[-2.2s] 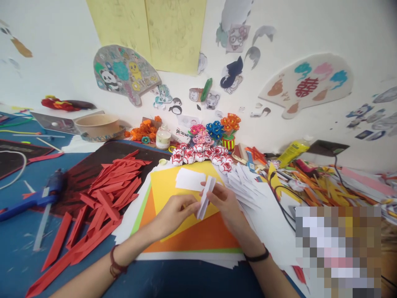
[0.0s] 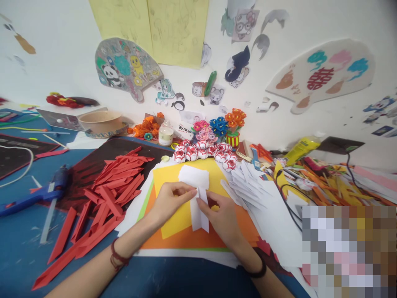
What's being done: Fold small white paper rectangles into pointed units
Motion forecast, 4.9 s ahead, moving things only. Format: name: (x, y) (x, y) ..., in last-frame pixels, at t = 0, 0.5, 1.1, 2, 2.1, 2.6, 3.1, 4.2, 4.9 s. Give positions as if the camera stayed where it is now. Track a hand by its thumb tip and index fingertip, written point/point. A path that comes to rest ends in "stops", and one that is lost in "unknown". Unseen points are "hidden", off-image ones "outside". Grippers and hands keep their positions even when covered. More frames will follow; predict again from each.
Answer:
small white paper rectangle: (200, 209) (198, 212) (199, 213) (201, 218) (201, 219) (202, 216) (200, 218) (204, 215) (208, 187)
left hand: (198, 190)/(198, 194) (197, 190)/(194, 197) (196, 191)/(195, 198) (196, 188)/(195, 195) (197, 190)/(194, 196) (198, 193)/(195, 199) (197, 196)/(192, 202) (194, 196)/(189, 206) (196, 186)/(189, 188)
right hand: (199, 199)/(197, 204) (197, 200)/(195, 203) (198, 198)/(198, 206) (197, 202)/(201, 212) (197, 203)/(202, 213) (198, 200)/(198, 207) (196, 201)/(207, 215) (200, 200)/(204, 209) (202, 192)/(202, 190)

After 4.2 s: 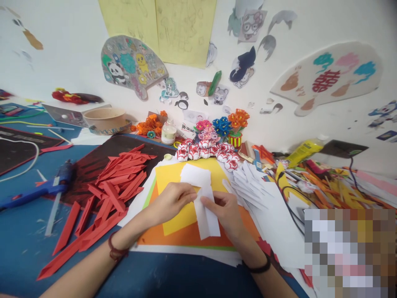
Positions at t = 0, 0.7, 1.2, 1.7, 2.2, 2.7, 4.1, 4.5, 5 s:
small white paper rectangle: (207, 214) (210, 186) (215, 188) (212, 182) (204, 186) (210, 180) (212, 183) (212, 182) (212, 186)
left hand: (197, 194)/(191, 204) (199, 184)/(192, 186) (202, 193)/(195, 201) (193, 191)/(198, 182) (195, 201)/(200, 205) (199, 192)/(196, 180) (198, 189)/(197, 202) (201, 194)/(198, 205) (202, 197)/(195, 207)
right hand: (202, 198)/(206, 207) (205, 190)/(204, 189) (204, 192)/(205, 197) (209, 192)/(211, 202) (205, 198)/(208, 206) (203, 196)/(201, 199) (204, 195)/(202, 198) (204, 194)/(205, 198) (210, 187)/(210, 197)

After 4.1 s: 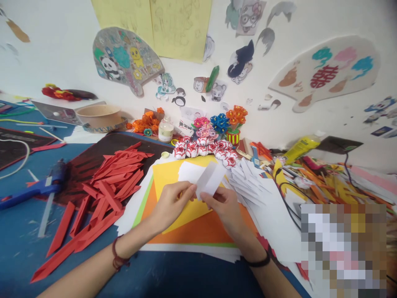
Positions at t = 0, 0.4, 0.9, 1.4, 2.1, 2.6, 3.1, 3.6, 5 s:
small white paper rectangle: (210, 180) (210, 179) (210, 184) (198, 203) (201, 203) (202, 202) (202, 204) (200, 205) (200, 208)
left hand: (196, 187)/(195, 200) (200, 192)/(196, 203) (200, 195)/(193, 205) (193, 188)/(192, 194) (193, 191)/(200, 188) (196, 194)/(201, 185) (199, 188)/(200, 189) (198, 186)/(198, 190) (199, 188)/(196, 196)
right hand: (202, 193)/(200, 195) (202, 192)/(203, 196) (208, 185)/(209, 194) (198, 195)/(196, 200) (200, 191)/(206, 204) (201, 189)/(211, 203) (201, 192)/(210, 206) (197, 197)/(200, 206) (197, 195)/(207, 208)

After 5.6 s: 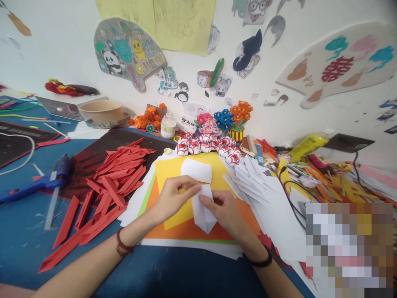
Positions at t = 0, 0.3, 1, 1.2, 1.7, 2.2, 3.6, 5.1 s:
small white paper rectangle: (204, 209) (204, 209) (206, 206) (207, 205) (205, 210) (206, 172) (211, 180) (211, 178)
left hand: (201, 187)/(200, 190) (200, 182)/(198, 192) (200, 186)/(192, 197) (201, 186)/(192, 198) (202, 190)/(197, 192) (196, 178)/(191, 181) (197, 195)/(208, 192) (201, 184)/(197, 191)
right hand: (200, 196)/(209, 209) (201, 196)/(209, 209) (204, 192)/(214, 205) (205, 191)/(215, 205) (199, 201)/(204, 211) (204, 188)/(205, 178) (209, 186)/(214, 200) (204, 189)/(202, 193)

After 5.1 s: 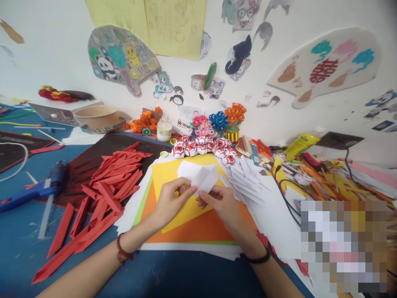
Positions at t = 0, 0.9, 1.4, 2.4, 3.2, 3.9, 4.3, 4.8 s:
small white paper rectangle: (206, 180) (206, 180) (207, 179) (199, 189) (198, 184) (199, 187) stops
left hand: (197, 187)/(193, 193) (194, 185)/(193, 199) (202, 191)/(200, 202) (192, 190)/(184, 198) (191, 180)/(192, 180) (191, 179)/(196, 180) (190, 181)/(195, 182) (191, 183)/(194, 186)
right hand: (199, 191)/(198, 195) (201, 192)/(199, 196) (203, 190)/(200, 196) (207, 186)/(207, 181) (208, 185)/(206, 182) (209, 182)/(207, 183) (209, 183)/(204, 183) (209, 186)/(204, 188)

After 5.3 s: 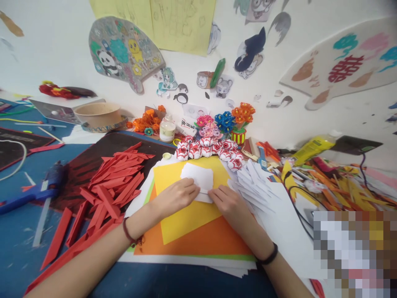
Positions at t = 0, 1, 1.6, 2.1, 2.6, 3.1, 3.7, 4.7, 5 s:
small white paper rectangle: (203, 196) (202, 196) (203, 196) (203, 195) (205, 203) (205, 209) (205, 207) (207, 210) (209, 213)
left hand: (196, 194)/(196, 194) (192, 192)/(190, 191) (191, 191)/(189, 191) (192, 186)/(194, 186) (200, 195)/(196, 195) (203, 200)/(198, 204) (201, 197)/(196, 202) (204, 201)/(199, 206) (205, 202)/(200, 207)
right hand: (213, 195)/(210, 199) (216, 195)/(213, 198) (220, 201)/(215, 204) (224, 198)/(215, 201) (207, 199)/(208, 199) (206, 202)/(211, 212) (213, 202)/(209, 207) (207, 203)/(207, 206) (207, 204)/(207, 208)

